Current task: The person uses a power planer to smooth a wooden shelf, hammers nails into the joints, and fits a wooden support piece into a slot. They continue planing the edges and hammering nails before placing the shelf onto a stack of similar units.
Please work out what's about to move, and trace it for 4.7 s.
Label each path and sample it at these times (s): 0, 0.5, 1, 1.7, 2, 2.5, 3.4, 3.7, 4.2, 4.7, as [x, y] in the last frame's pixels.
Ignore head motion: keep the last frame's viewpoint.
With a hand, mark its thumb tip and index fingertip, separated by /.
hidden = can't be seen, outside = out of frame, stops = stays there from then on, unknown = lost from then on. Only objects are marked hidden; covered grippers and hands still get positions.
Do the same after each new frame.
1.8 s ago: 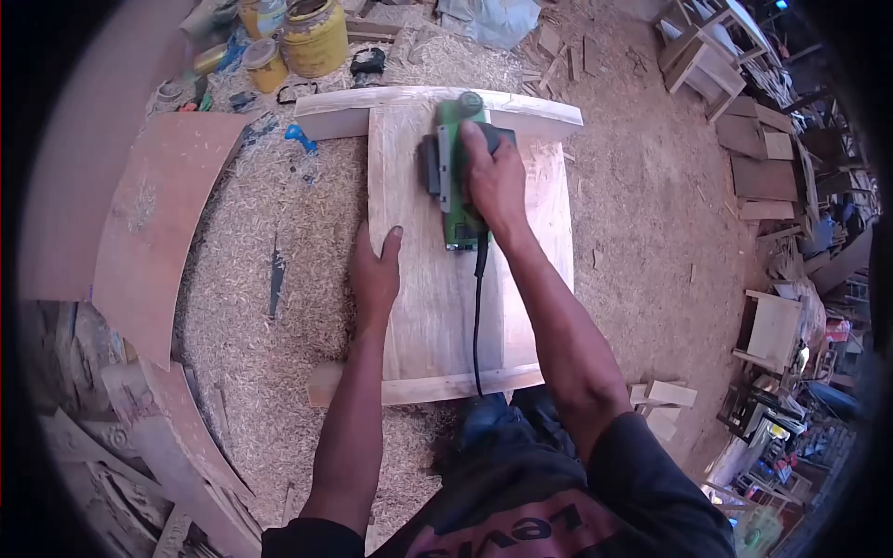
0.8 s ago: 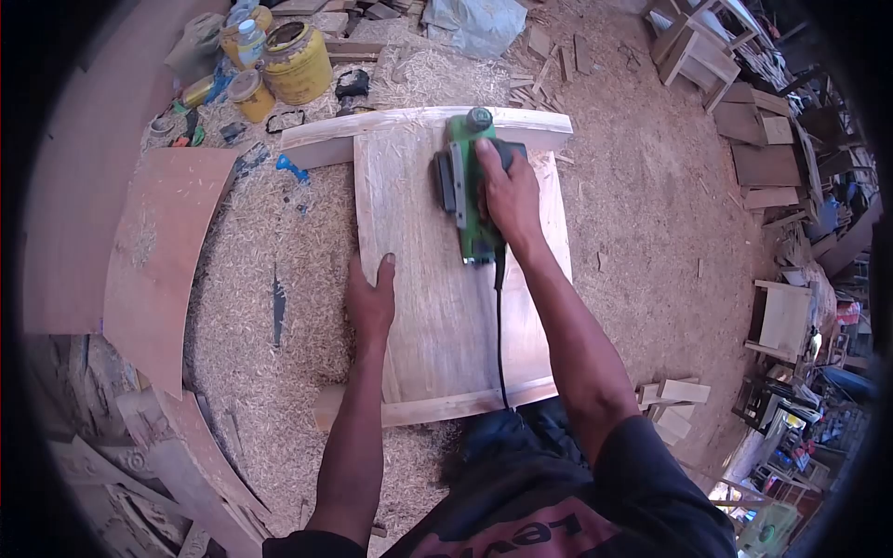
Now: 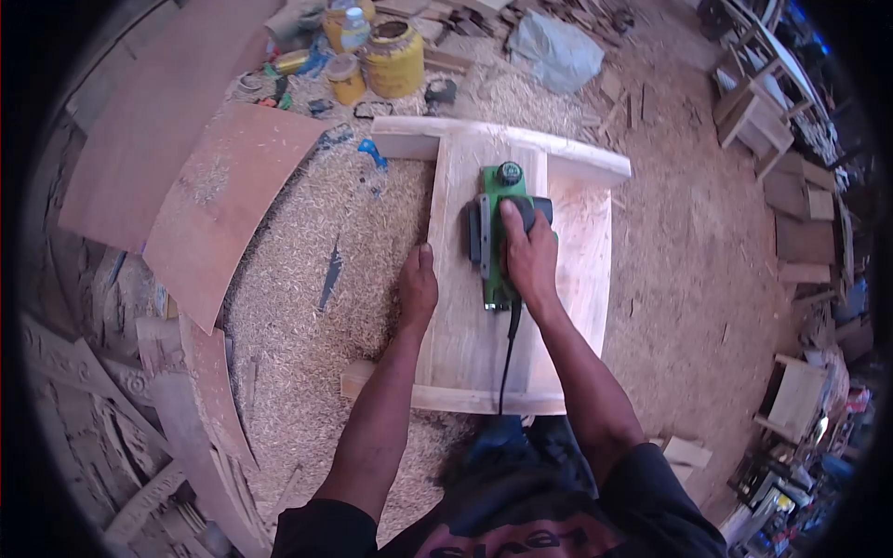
green electric planer: [504, 233] [671, 343] [726, 345] [713, 258] [697, 215] [623, 105] [522, 88] stops
wooden shelf unit: [495, 279] [523, 270] [552, 264] [516, 258] [525, 264] [557, 168] [262, 165] [237, 205] [210, 256] [243, 247]
left hand: [426, 245]/[428, 249] [451, 246]/[421, 224] [566, 298]/[538, 278] [596, 295]/[580, 278] [602, 305]/[590, 288] [652, 356]/[619, 305] [181, 356]/[76, 345] unknown
right hand: [505, 206]/[515, 225] [694, 306]/[683, 324] [731, 318]/[726, 325] [720, 228]/[714, 238] [687, 183]/[681, 190] [612, 79]/[610, 88] [521, 74]/[531, 65] [439, 57]/[426, 21] [342, 85]/[333, 34] [357, 70]/[352, 44]

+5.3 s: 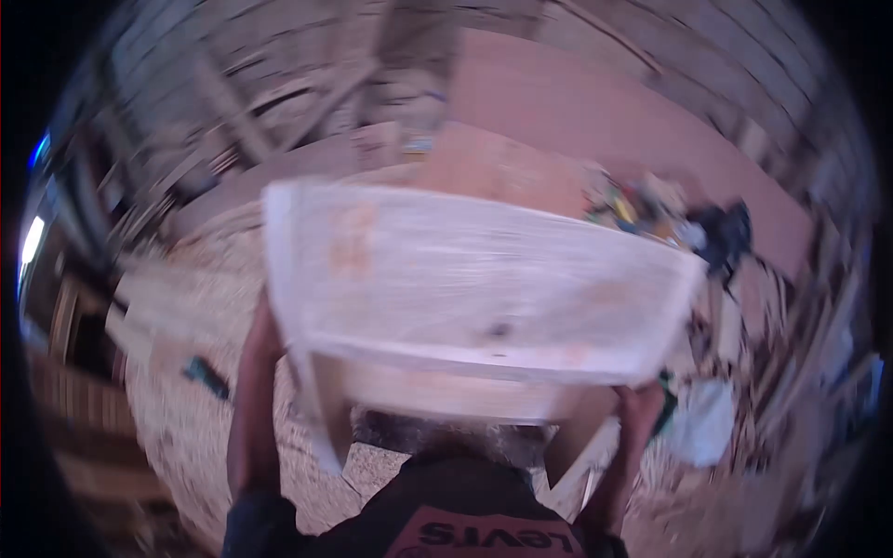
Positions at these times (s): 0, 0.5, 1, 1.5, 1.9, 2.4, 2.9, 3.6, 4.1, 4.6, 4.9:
green electric planer: [664, 405] [664, 405] [664, 405] [664, 405] [664, 405] [664, 405] [664, 405] [664, 405] [650, 413] [653, 419] [644, 431]
wooden shelf unit: [474, 314] [453, 382] [443, 384] [438, 388] [447, 403] [456, 396] [444, 400] [457, 412] [468, 415] [470, 421] [467, 414]
left hand: [285, 274]/[306, 264] [309, 332]/[329, 334] [358, 330]/[349, 332] [380, 366]/[350, 350] [345, 453]/[296, 445] [337, 485]/[311, 483] [332, 481]/[306, 477] [530, 502]/[490, 485] [525, 524]/[504, 514] [575, 464]/[555, 440] [562, 458]/[546, 435]
right hand: [614, 384]/[630, 365] [553, 412]/[570, 407] [544, 400]/[562, 399] [543, 406]/[560, 395] [532, 503]/[554, 471] [531, 508]/[555, 473] [524, 515]/[536, 497] [666, 427]/[661, 426] [676, 388]/[668, 397] [673, 393]/[663, 401] [664, 418]/[658, 426]

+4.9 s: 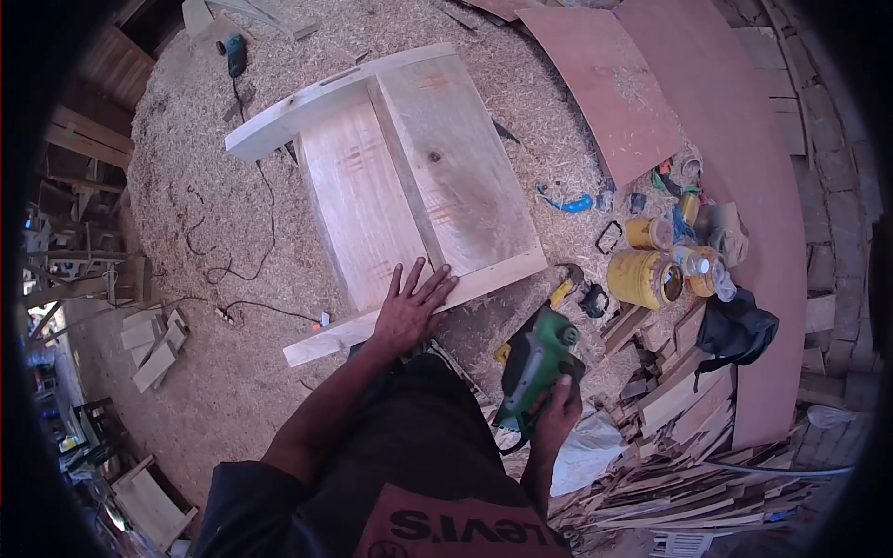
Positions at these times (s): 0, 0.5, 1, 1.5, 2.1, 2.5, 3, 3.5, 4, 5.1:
green electric planer: [537, 371] [470, 304] [461, 276] [445, 231] [452, 231] [494, 283] [482, 239] [461, 160] [433, 103] [417, 98]
wooden shelf unit: [405, 188] [400, 183] [399, 174] [388, 160] [384, 151] [402, 159] [406, 143] [392, 122] [381, 113] [365, 111]
left hand: [445, 317]/[452, 276] [428, 324]/[409, 276] [431, 322]/[411, 280] [440, 322]/[409, 293] [433, 308]/[415, 275] [408, 172]/[404, 177] [401, 148]/[413, 158] [387, 147]/[410, 153] [391, 149]/[409, 169] [382, 155]/[412, 160]
right hand: [567, 376]/[554, 380] [466, 326]/[480, 328] [452, 290]/[469, 293] [429, 231]/[449, 238] [441, 232]/[459, 233] [494, 305]/[506, 304] [483, 247]/[492, 251] [456, 142]/[467, 156] [420, 70]/[430, 86] [405, 69]/[417, 84]

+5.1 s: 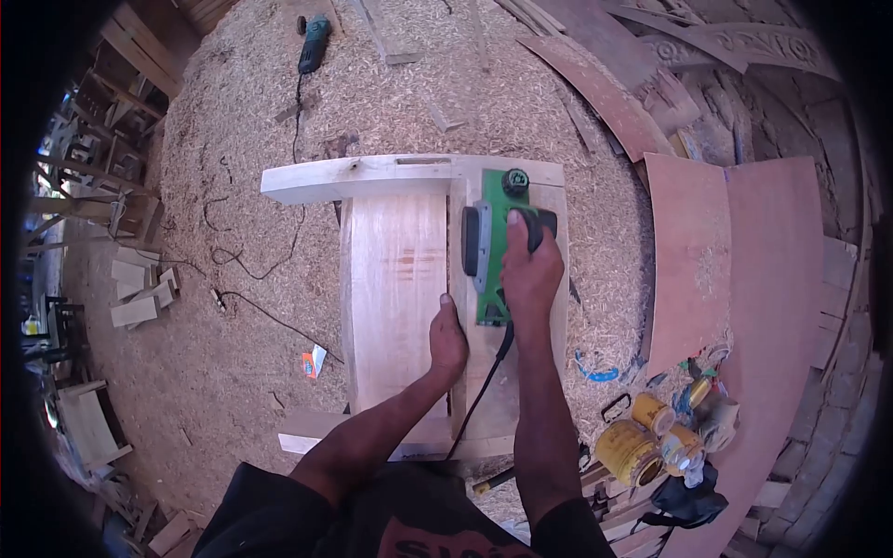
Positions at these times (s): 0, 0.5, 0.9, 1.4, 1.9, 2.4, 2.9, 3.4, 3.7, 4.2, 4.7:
green electric planer: [505, 241] [494, 215] [472, 253] [481, 242] [515, 544] [526, 524] [523, 512] stops
wooden shelf unit: [449, 300] [437, 298] [434, 298] [469, 313] [462, 345] [447, 319] [465, 321] stops
small reddish plywood sheet: [689, 258] [689, 258] [689, 258] [689, 258] [689, 258] [689, 258] [689, 258] [692, 274] [742, 280] [680, 262] [684, 264]
left hand: [441, 296]/[469, 303] [439, 297]/[468, 301] [439, 315]/[475, 317] [405, 281]/[423, 284] [499, 216]/[490, 172] [485, 246]/[477, 201] [596, 395]/[610, 359] [690, 315]/[688, 311] [760, 323]/[757, 315] [684, 292]/[688, 279] [651, 307]/[645, 290]
right hand: [511, 221]/[515, 237] [500, 181]/[504, 200] [467, 237]/[485, 253] [483, 232]/[502, 241] [534, 553]/[526, 553] [541, 538]/[525, 535] [533, 527]/[529, 519] [535, 527]/[530, 519] [528, 526]/[522, 521] [526, 527]/[519, 523] [530, 524]/[529, 523]

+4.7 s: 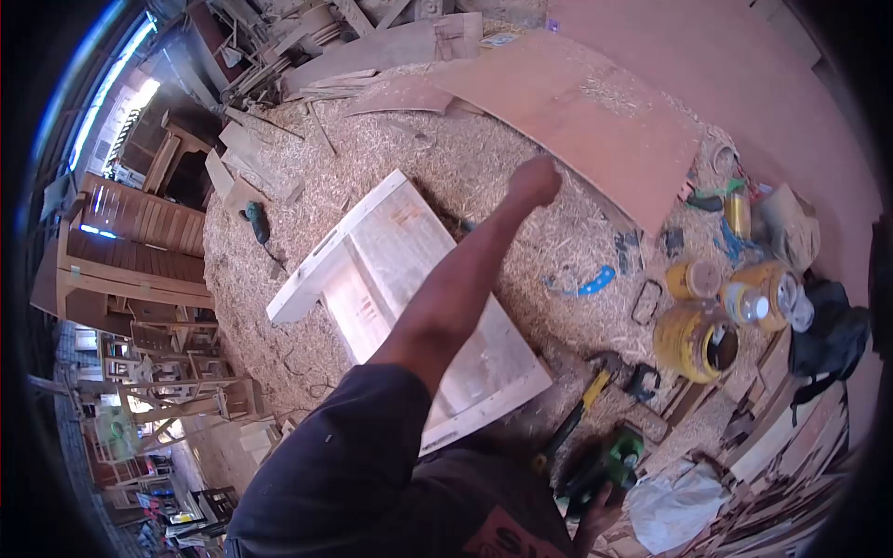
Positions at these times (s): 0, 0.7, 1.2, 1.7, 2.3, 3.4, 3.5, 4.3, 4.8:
green electric planer: [604, 467] [585, 480] stops
wooden shelf unit: [405, 300] [405, 300] [404, 324] stops
yellow-handled claw hammer: [589, 399] [594, 393] [494, 451] [407, 378] [356, 357] [292, 480] [395, 378] [396, 360] [284, 481]
metal nail: hidden [331, 346] [387, 314] stops
left hand: [560, 187]/[547, 179] [329, 356]/[336, 347] [371, 315]/[377, 308] [380, 312]/[384, 305] stops
right hand: [607, 483]/[619, 482] [566, 424]/[584, 418] [470, 454]/[489, 447] [395, 406]/[419, 388] [351, 387]/[362, 366] [300, 445]/[313, 436] [380, 395]/[394, 383] [383, 388]/[402, 372] [289, 442]/[315, 413]

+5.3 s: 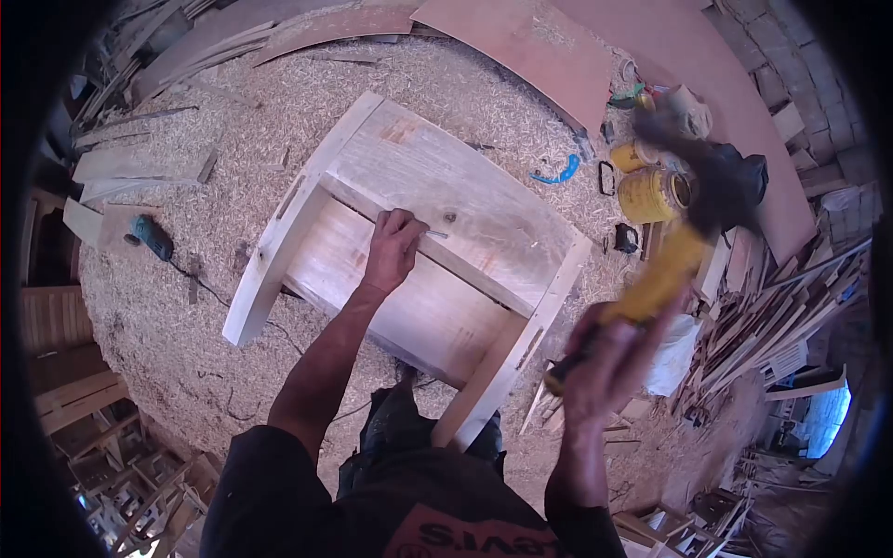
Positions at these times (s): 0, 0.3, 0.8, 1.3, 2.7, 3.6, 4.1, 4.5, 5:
yellow-handled claw hammer: [663, 272] [564, 319] [722, 310] [515, 254] [504, 254] [674, 272] [516, 260] [603, 332] [609, 280]
metal nail: [437, 234] [436, 234] [438, 233] [435, 230] [436, 230] [435, 232] [434, 228] [437, 230] [454, 251]
left hand: [413, 239]/[425, 228] [415, 237]/[425, 227] [417, 236]/[424, 227] [414, 245]/[425, 235] [414, 235]/[423, 227] [414, 234]/[423, 226] [412, 238]/[420, 230] [415, 234]/[426, 225] [434, 260]/[444, 252]
right hand: [626, 319]/[674, 275] [516, 322]/[525, 302] [685, 335]/[748, 305] [502, 307]/[530, 271] [494, 310]/[525, 270] [629, 318]/[665, 276] [503, 318]/[536, 278] [533, 325]/[571, 283] [599, 311]/[617, 294]

